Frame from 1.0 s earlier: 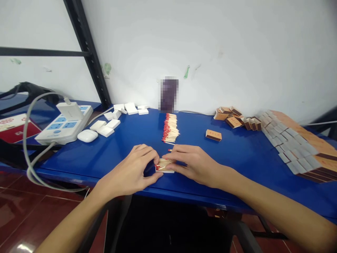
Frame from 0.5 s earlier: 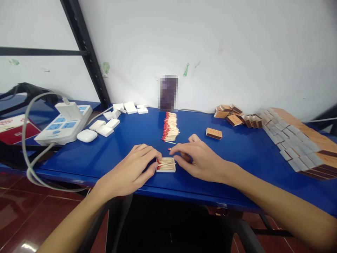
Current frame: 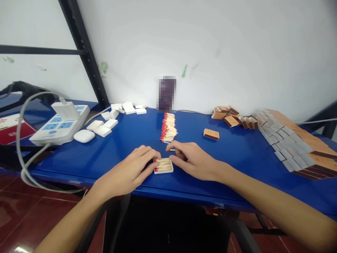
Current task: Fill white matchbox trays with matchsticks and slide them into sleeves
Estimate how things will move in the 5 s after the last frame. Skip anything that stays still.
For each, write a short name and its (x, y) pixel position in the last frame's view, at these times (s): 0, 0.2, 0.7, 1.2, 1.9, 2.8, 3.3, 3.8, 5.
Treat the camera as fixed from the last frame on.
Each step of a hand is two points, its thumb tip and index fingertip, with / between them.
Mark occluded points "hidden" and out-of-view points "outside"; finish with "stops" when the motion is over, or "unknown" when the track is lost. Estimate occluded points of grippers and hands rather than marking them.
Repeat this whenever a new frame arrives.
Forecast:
left hand: (157, 163)/(162, 165) (159, 169)/(160, 166) (158, 172)/(157, 166) stops
right hand: (172, 157)/(168, 154) (178, 151)/(178, 152) (173, 152)/(175, 155) (172, 155)/(176, 154) (171, 144)/(168, 144) (172, 146)/(167, 144) (173, 147)/(171, 148) (180, 145)/(175, 145) (173, 145)/(168, 143)

